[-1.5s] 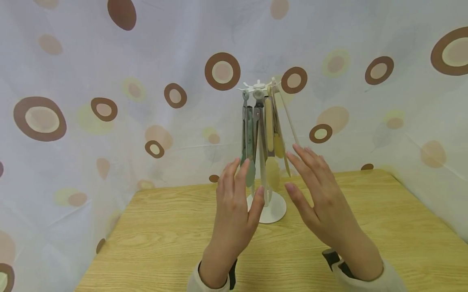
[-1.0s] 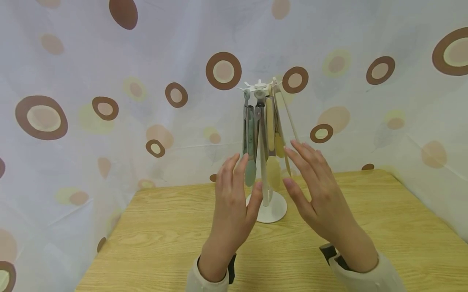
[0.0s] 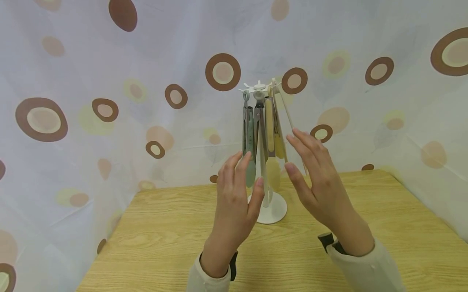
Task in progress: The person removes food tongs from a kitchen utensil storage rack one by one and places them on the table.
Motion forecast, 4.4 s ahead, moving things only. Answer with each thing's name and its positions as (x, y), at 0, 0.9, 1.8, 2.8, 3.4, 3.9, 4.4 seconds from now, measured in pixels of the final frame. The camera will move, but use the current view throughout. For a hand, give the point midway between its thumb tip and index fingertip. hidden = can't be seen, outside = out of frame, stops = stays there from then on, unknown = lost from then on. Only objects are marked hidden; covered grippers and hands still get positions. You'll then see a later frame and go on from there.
right hand: (292, 152) (293, 142) (290, 126) (280, 101) (274, 89) (269, 88) (269, 88)

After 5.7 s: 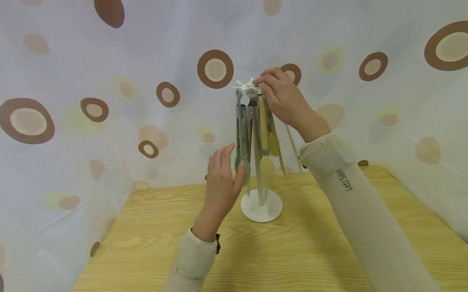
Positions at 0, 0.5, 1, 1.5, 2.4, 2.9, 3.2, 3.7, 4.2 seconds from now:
green-tipped steel tongs: (242, 138) (242, 138) (242, 138) (241, 140) (239, 138) (235, 136) (228, 136) (220, 141) (217, 151)
left hand: (244, 153) (243, 144) (247, 140) (248, 141) (246, 140) (242, 140) (238, 141) (230, 145) (225, 151)

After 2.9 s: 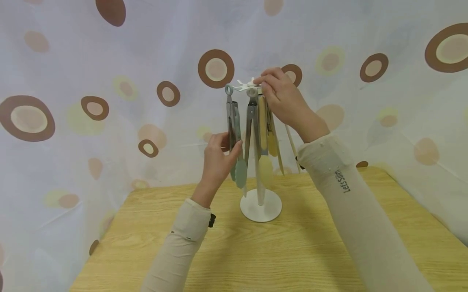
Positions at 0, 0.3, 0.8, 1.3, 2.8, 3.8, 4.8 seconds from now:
green-tipped steel tongs: (235, 136) (228, 135) (220, 141) (216, 151) (219, 182) (222, 199) (225, 211)
left hand: (242, 140) (238, 141) (230, 144) (225, 150) (226, 177) (231, 192) (233, 203)

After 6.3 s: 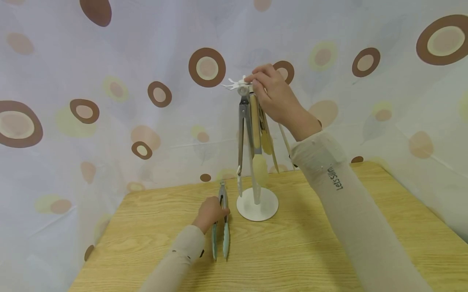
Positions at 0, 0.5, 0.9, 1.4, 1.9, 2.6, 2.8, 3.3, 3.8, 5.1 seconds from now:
left hand: (231, 210) (231, 211) (231, 212) (231, 212) (230, 201) (231, 169) (234, 156) (250, 148) (254, 148) (248, 149)

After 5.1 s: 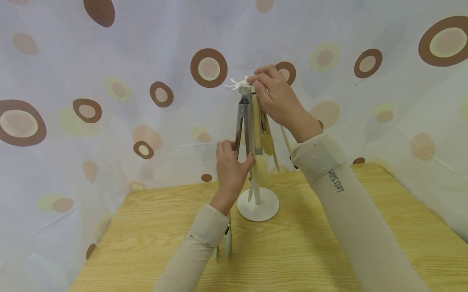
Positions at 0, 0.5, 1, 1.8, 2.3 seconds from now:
white-tipped steel tongs: (244, 145) (240, 144) (229, 149) (216, 147) (200, 151)
left hand: (249, 150) (246, 148) (237, 151) (224, 153) (210, 159)

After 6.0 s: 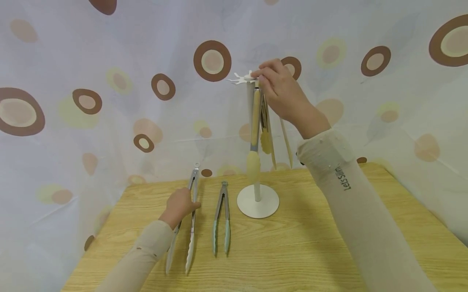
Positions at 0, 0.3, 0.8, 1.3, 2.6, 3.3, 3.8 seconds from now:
left hand: (202, 202) (203, 205) (204, 206) (202, 206) (203, 208) (202, 203) (207, 187)

